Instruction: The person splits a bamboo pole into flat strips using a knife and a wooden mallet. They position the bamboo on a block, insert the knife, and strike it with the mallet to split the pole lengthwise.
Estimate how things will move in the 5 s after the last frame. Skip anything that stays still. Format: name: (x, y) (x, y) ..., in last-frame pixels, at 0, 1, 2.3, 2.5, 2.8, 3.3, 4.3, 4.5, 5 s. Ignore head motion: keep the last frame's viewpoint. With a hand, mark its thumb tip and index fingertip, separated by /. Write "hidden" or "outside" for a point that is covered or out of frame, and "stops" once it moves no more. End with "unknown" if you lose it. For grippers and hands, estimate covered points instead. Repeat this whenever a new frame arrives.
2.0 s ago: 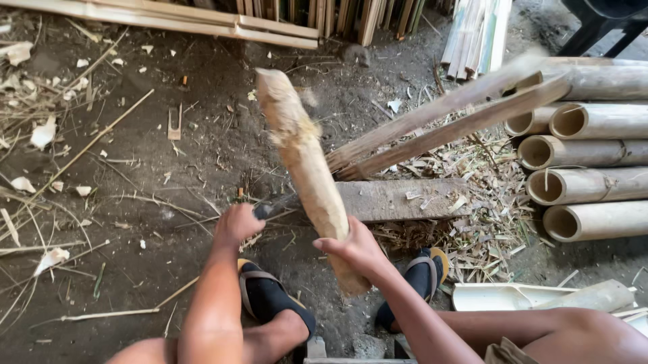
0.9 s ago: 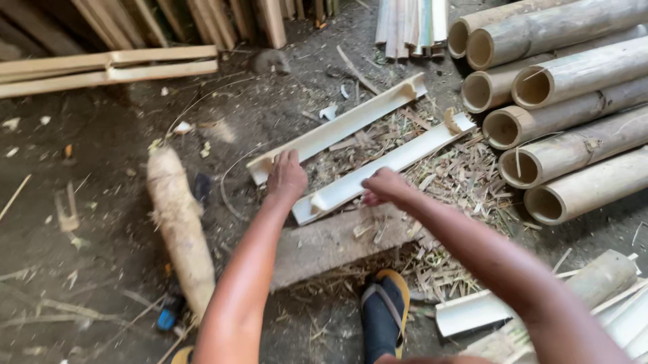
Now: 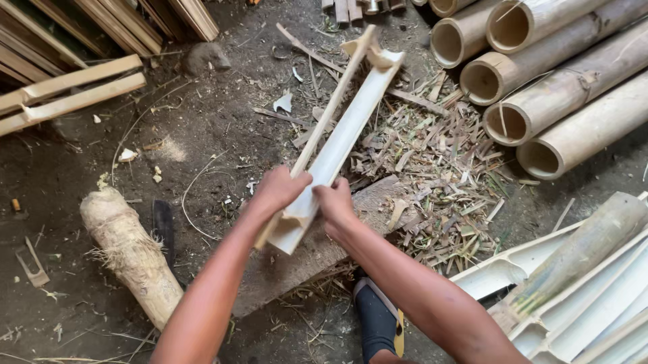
split bamboo half: (319, 131) (601, 265) (595, 356) (614, 350) stops
split bamboo half: (339, 150) outside outside outside outside outside stops
thick bamboo tube: (592, 123) (592, 123) (592, 123) (592, 123) (592, 123) (592, 123) (563, 206) (516, 218) (311, 247)
left hand: (307, 181)/(295, 186) (545, 328)/(518, 314) outside outside outside (506, 355)/(503, 352) (502, 267)/(484, 251) (440, 282)/(428, 257) outside
right hand: (314, 188)/(325, 182) (538, 330)/(554, 322) outside outside outside (559, 319)/(560, 309) (448, 289)/(461, 268) (528, 245)/(504, 239) (436, 167)/(389, 180)

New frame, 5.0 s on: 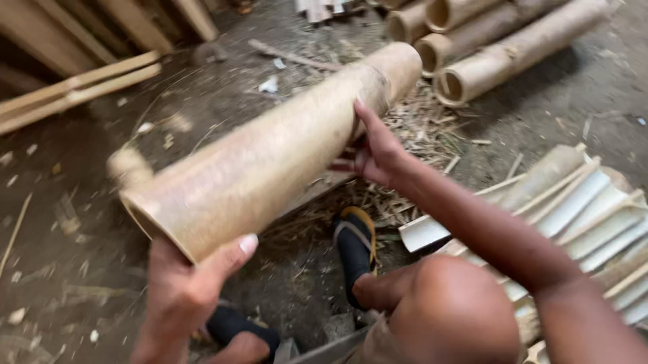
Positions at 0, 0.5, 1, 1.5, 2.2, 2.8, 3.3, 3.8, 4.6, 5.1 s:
long knife with black handle: hidden hidden hidden hidden (232, 246) (321, 227) (290, 159) (269, 133) (261, 104) (262, 105)
thick bamboo tube: (273, 157) (181, 155) (178, 133) (169, 160) (182, 145) (169, 146) (170, 157) (172, 158) (178, 154) (176, 149)
left hand: (244, 247)/(235, 213) (119, 202)/(101, 207) (85, 139)/(84, 160) (56, 186)/(69, 208) (75, 151)/(81, 178) (95, 135)/(94, 147) (118, 168)/(94, 170) (112, 156)/(94, 174) (117, 153)/(100, 171) (112, 144)/(97, 158)
right hand: (359, 101)/(341, 127) (251, 130)/(247, 142) (196, 215)/(199, 222) (187, 264)/(200, 260) (232, 270)/(241, 261) (378, 272)/(358, 229) (317, 202)/(320, 181) (293, 178)/(295, 167) (291, 174)/(297, 164) (298, 178)/(298, 166)

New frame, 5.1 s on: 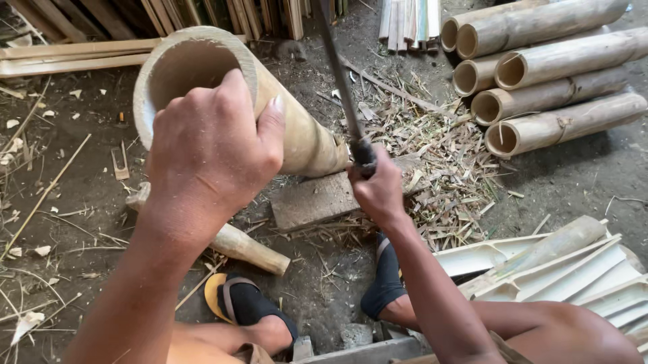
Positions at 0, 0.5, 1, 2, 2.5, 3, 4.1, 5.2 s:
long knife with black handle: (344, 96) (338, 98) (340, 107) (340, 122) (338, 126) (335, 133) (337, 156) (312, 155)
thick bamboo tube: (258, 113) (255, 110) (255, 107) (256, 109) (251, 114) (246, 118) (208, 138) (209, 138)
left hand: (279, 95)/(248, 103) (281, 92)/(255, 102) (282, 94)/(254, 99) (264, 90)/(240, 103) (265, 89)/(244, 99) (254, 98)/(241, 114) (142, 123)/(146, 139) (146, 115)/(151, 142)
right hand: (356, 172)/(359, 161) (353, 167)/(356, 157) (351, 172)/(355, 157) (356, 176)/(358, 170) (355, 174)/(357, 169) (360, 177)/(362, 171) (351, 199)/(357, 189) (349, 209)/(354, 198)

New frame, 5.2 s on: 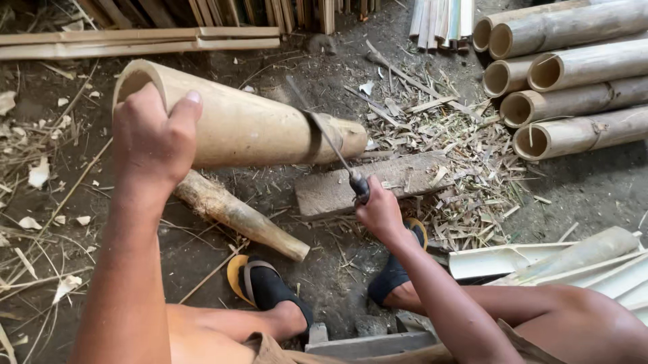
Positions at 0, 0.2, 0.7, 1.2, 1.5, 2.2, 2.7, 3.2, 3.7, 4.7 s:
long knife with black handle: (332, 147) (369, 146) (365, 138) (297, 114) (338, 119) (316, 125) (313, 129) (359, 128) (332, 116) (367, 147)
thick bamboo tube: (243, 121) (249, 126) (251, 122) (255, 116) (254, 116) (252, 119) (236, 115) (233, 113) (234, 113) (243, 94)
left hand: (189, 98)/(191, 123) (179, 88)/(180, 112) (186, 92)/(184, 113) (228, 105)/(221, 128) (210, 104)/(209, 119) (222, 98)/(212, 124) (202, 91)/(203, 119) (174, 91)/(185, 117) (170, 84)/(179, 117) (210, 88)/(198, 119)
right hand: (368, 200)/(372, 189) (378, 188)/(384, 182) (368, 186)/(378, 181) (336, 177)/(341, 165) (350, 164)/(356, 154) (342, 166)/(347, 154) (342, 168)/(345, 157) (363, 161)/(369, 160) (352, 169)/(355, 158) (377, 189)/(386, 180)

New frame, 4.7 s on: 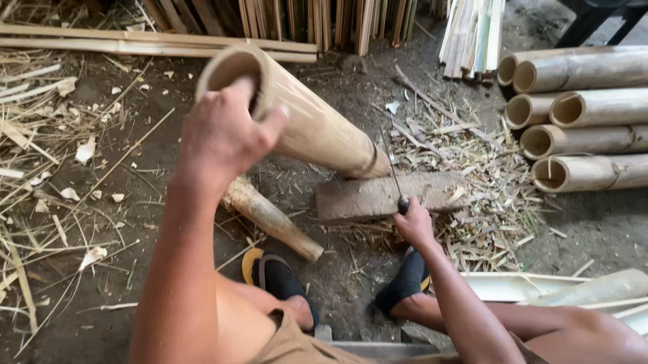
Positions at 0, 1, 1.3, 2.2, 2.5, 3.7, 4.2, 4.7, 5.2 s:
long knife with black handle: (394, 174) (317, 150) (358, 154) (385, 158) (315, 151) (349, 157) (373, 172) (397, 172) (322, 152)
thick bamboo tube: (299, 116) (284, 144) (282, 144) (284, 149) (285, 148) (285, 151) (289, 151) (291, 136) (289, 142)
left hand: (273, 110)/(258, 133) (231, 114)/(238, 135) (231, 115)/(237, 141) (223, 116)/(227, 138) (227, 115)/(232, 143) (217, 113)/(220, 129) (215, 116)/(215, 127) (235, 101)/(237, 115) (248, 115)/(248, 141)
right hand: (399, 215)/(409, 208) (359, 200)/(359, 189) (374, 192)/(373, 183) (397, 194)/(398, 189) (359, 199)/(362, 186) (370, 205)/(374, 198) (377, 202)/(386, 197) (397, 203)/(402, 204) (345, 208)/(353, 203)

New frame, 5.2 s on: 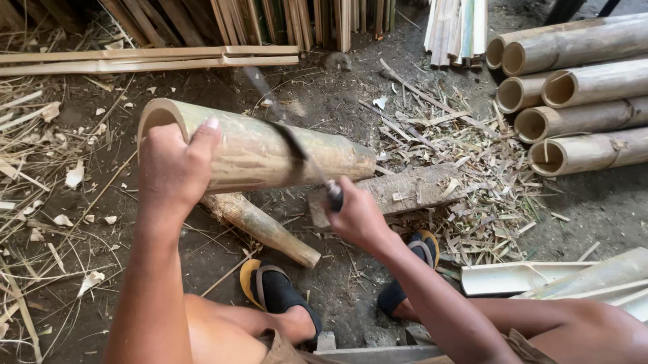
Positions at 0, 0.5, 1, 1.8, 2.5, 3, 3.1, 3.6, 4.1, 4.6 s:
long knife with black handle: (302, 152) (298, 162) (291, 165) (301, 164) (333, 143) (320, 157) (322, 161) (353, 160) (331, 144) (352, 153)
thick bamboo tube: (258, 150) (254, 153) (248, 158) (253, 160) (244, 161) (249, 161) (251, 162) (249, 141) (248, 139) (250, 148)
left hand: (209, 127)/(214, 153) (200, 135)/(204, 158) (186, 139)/(194, 156) (177, 139)/(179, 153) (171, 136)/(169, 142) (171, 136)/(173, 143) (171, 133)/(173, 137) (183, 103)/(190, 135) (183, 122)/(185, 146) (187, 130)/(192, 155)
right hand: (332, 207)/(339, 200) (343, 209)/(345, 198) (336, 215)/(339, 202) (341, 204)/(343, 192) (348, 190)/(352, 182) (355, 205)/(359, 196) (352, 208)/(356, 199) (364, 197)/(367, 189) (346, 183)/(348, 176) (366, 197)/(369, 191)

